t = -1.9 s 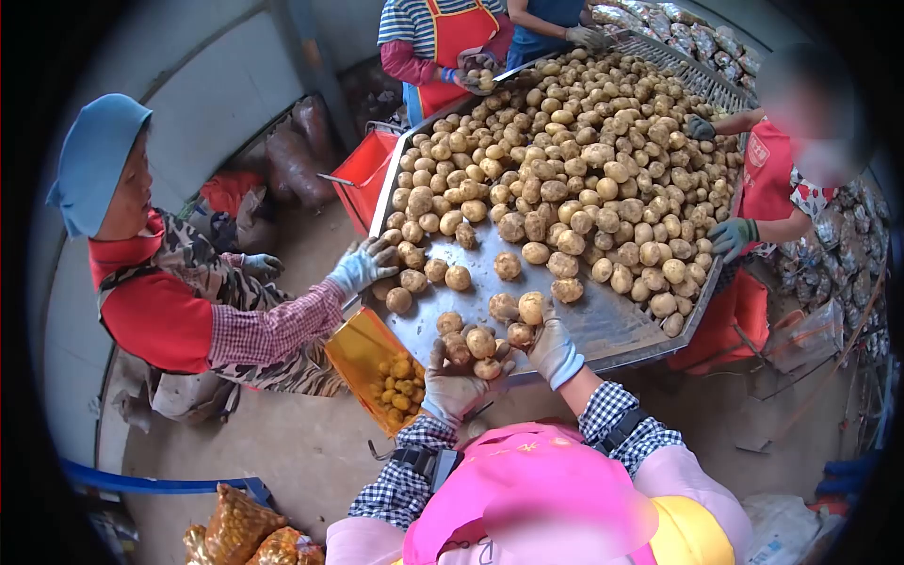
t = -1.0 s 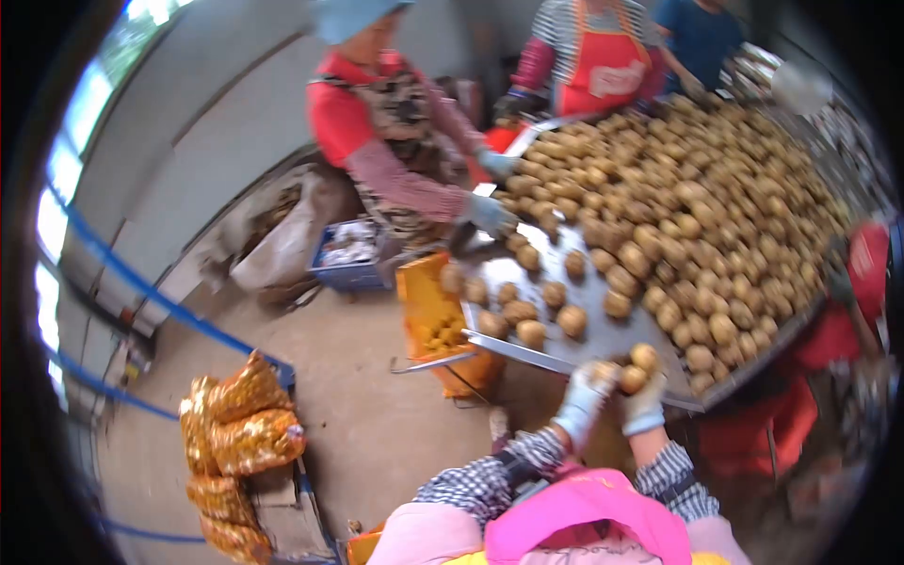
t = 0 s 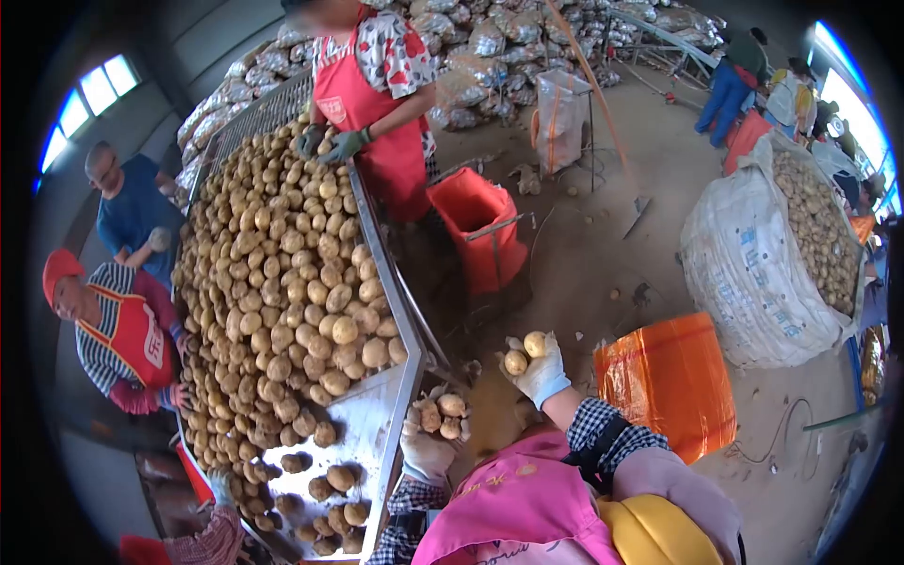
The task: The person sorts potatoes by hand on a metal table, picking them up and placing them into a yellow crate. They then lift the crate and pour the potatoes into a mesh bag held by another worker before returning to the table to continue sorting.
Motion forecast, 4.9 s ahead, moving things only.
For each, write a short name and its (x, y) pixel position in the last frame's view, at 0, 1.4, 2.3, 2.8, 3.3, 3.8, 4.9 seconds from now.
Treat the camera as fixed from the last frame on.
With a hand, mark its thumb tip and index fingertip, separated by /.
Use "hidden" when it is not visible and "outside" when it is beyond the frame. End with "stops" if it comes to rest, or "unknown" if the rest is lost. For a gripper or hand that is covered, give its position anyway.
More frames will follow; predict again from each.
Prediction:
handful of brown potatoes: (442, 415) (536, 314) (360, 498) outside hidden hidden hidden
round yellow potato: hidden hidden (332, 449) (323, 476) (307, 484) (319, 424) hidden
left hand: (406, 409)/(439, 396) (506, 289)/(541, 287) (324, 507)/(342, 472) outside outside (349, 512)/(330, 500) (347, 528)/(325, 525)
right hand: (550, 330)/(526, 334) (652, 356)/(654, 357) (330, 437)/(328, 453) (311, 460)/(325, 480) (303, 471)/(304, 485) (323, 434)/(312, 409) (341, 438)/(308, 420)

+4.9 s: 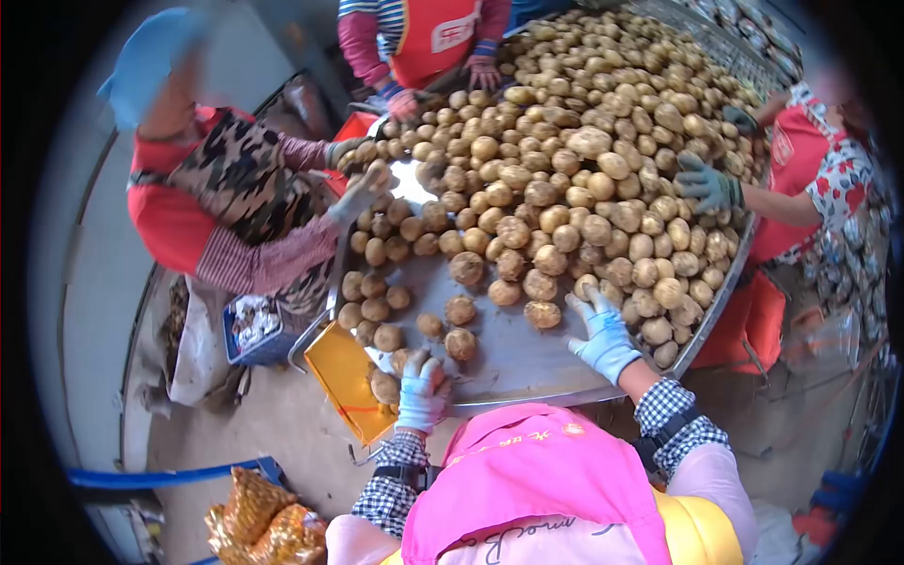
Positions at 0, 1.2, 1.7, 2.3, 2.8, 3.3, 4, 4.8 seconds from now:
round brown potato: hidden hidden hidden hidden (455, 307) (466, 379) (441, 384) (539, 361)
small brown potato: hidden hidden hidden hidden hidden hidden (546, 358) (765, 300)
round tan potato: hidden hidden hidden hidden hidden hidden (435, 357) (549, 328)
left hand: (449, 380)/(440, 358) (399, 349)/(386, 333) (501, 350)/(489, 319) (430, 368)/(408, 343) (461, 321)/(459, 296) (445, 341)/(478, 345) (417, 353)/(448, 352) (531, 330)/(549, 318)
right hand: (570, 342)/(572, 297) (527, 366)/(521, 354) (524, 376)/(514, 332) (519, 371)/(506, 359) (512, 357)/(508, 347) (541, 339)/(537, 322) (548, 336)/(530, 324) (752, 304)/(756, 295)

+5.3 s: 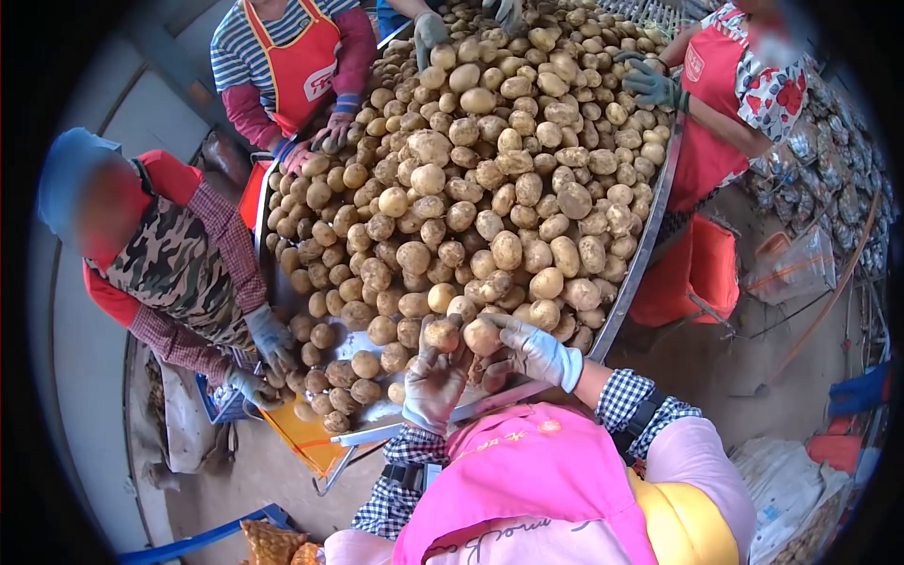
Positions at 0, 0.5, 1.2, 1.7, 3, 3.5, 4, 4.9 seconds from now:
round brown potato: (442, 335) (469, 338) (432, 410) (354, 436) (256, 470) hidden hidden hidden
round tan potato: (482, 336) (554, 306) hidden hidden hidden hidden hidden hidden
left hand: (428, 345)/(440, 321) (471, 361)/(460, 314) (415, 392)/(430, 391) (340, 422)/(349, 414) (230, 467)/(233, 457) (228, 453)/(230, 454) (285, 427)/(284, 422) (342, 320)/(327, 314)
right hand: (498, 334)/(480, 318) (578, 303)/(560, 295) (510, 351)/(497, 342) (401, 374)/(397, 353) (363, 386)/(348, 372) (408, 413)/(425, 367) (294, 403)/(291, 389) (414, 343)/(411, 309)

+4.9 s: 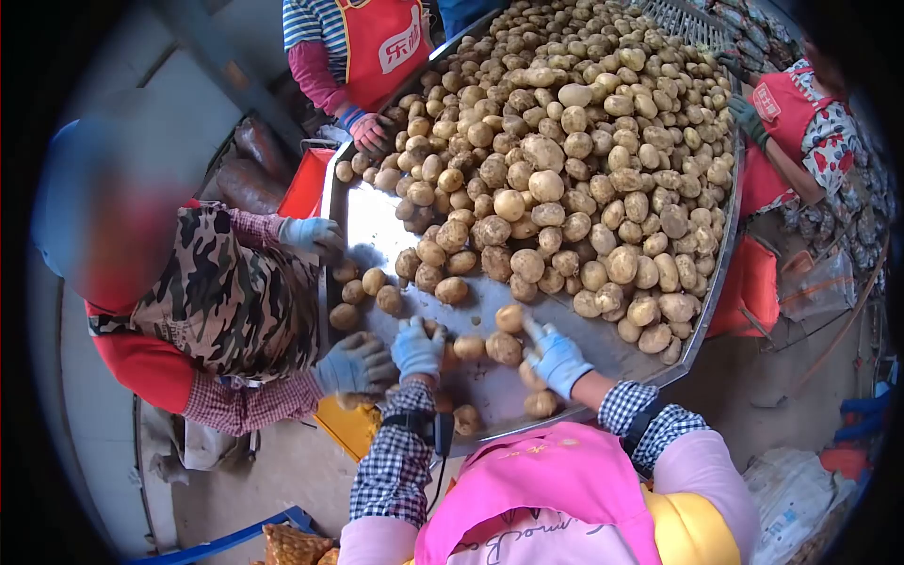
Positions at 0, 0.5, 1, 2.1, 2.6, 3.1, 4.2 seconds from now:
handful of small potatoes: hidden hidden hidden (506, 394) (504, 407) (467, 407) (459, 437)
left hand: (440, 329)/(421, 322) (420, 379)/(400, 367) (450, 385)/(422, 363) (509, 389)/(508, 378) (475, 384)/(506, 376) (435, 389)/(473, 378) (413, 431)/(449, 398)
right hand: (529, 353)/(524, 319) (451, 297)/(442, 276) (555, 282)/(566, 243) (603, 367)/(601, 353) (525, 274)/(528, 246) (543, 363)/(546, 337) (460, 395)/(447, 387)

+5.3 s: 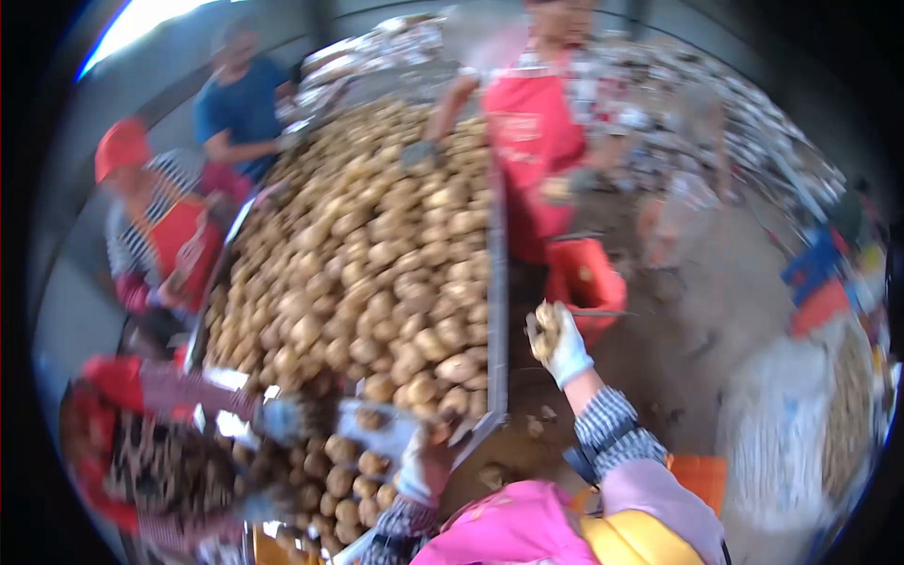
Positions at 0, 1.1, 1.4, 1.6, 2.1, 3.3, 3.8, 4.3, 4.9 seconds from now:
right hand: (558, 307)/(548, 318) (330, 521)/(320, 483) (354, 556)/(336, 517) outside/(305, 541) (268, 507)/(256, 476) (269, 491)/(253, 479) (368, 540)/(332, 522) (254, 518)/(240, 514) (254, 427)/(250, 421)

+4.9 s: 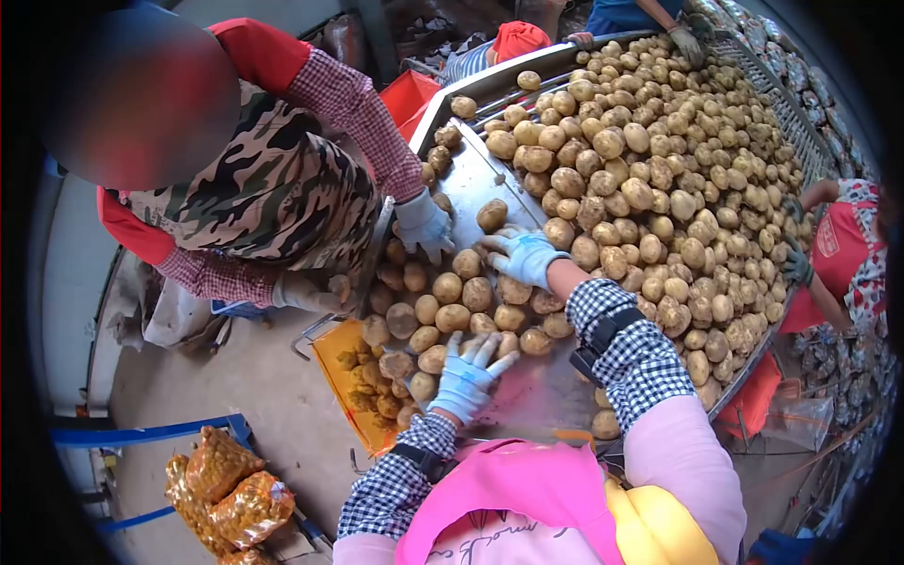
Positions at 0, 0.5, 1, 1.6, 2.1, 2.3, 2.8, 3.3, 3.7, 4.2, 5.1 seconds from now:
large rough potato: hidden hidden hidden (479, 413) (437, 407) (374, 425) hidden hidden hidden hidden hidden
small yellow potato: hidden hidden (363, 354) (94, 331) hidden hidden hidden hidden hidden hidden hidden
left hand: (499, 379)/(513, 353) (415, 392)/(400, 368) (406, 352)/(398, 335) (141, 367)/(140, 356) (357, 458)/(350, 451) (376, 451)/(367, 440) (509, 458)/(521, 442) (412, 391)/(403, 375) (500, 384)/(496, 357) (512, 404)/(509, 388) (489, 400)/(527, 407)
right hand: (493, 259)/(485, 241) (473, 378)/(463, 347) (483, 406)/(474, 382) (560, 407)/(575, 359) (441, 432)/(423, 394) (404, 432)/(384, 397) (483, 388)/(470, 361) (524, 313)/(514, 296) (592, 319)/(588, 312) (617, 259)/(617, 253) (574, 331)/(577, 317)

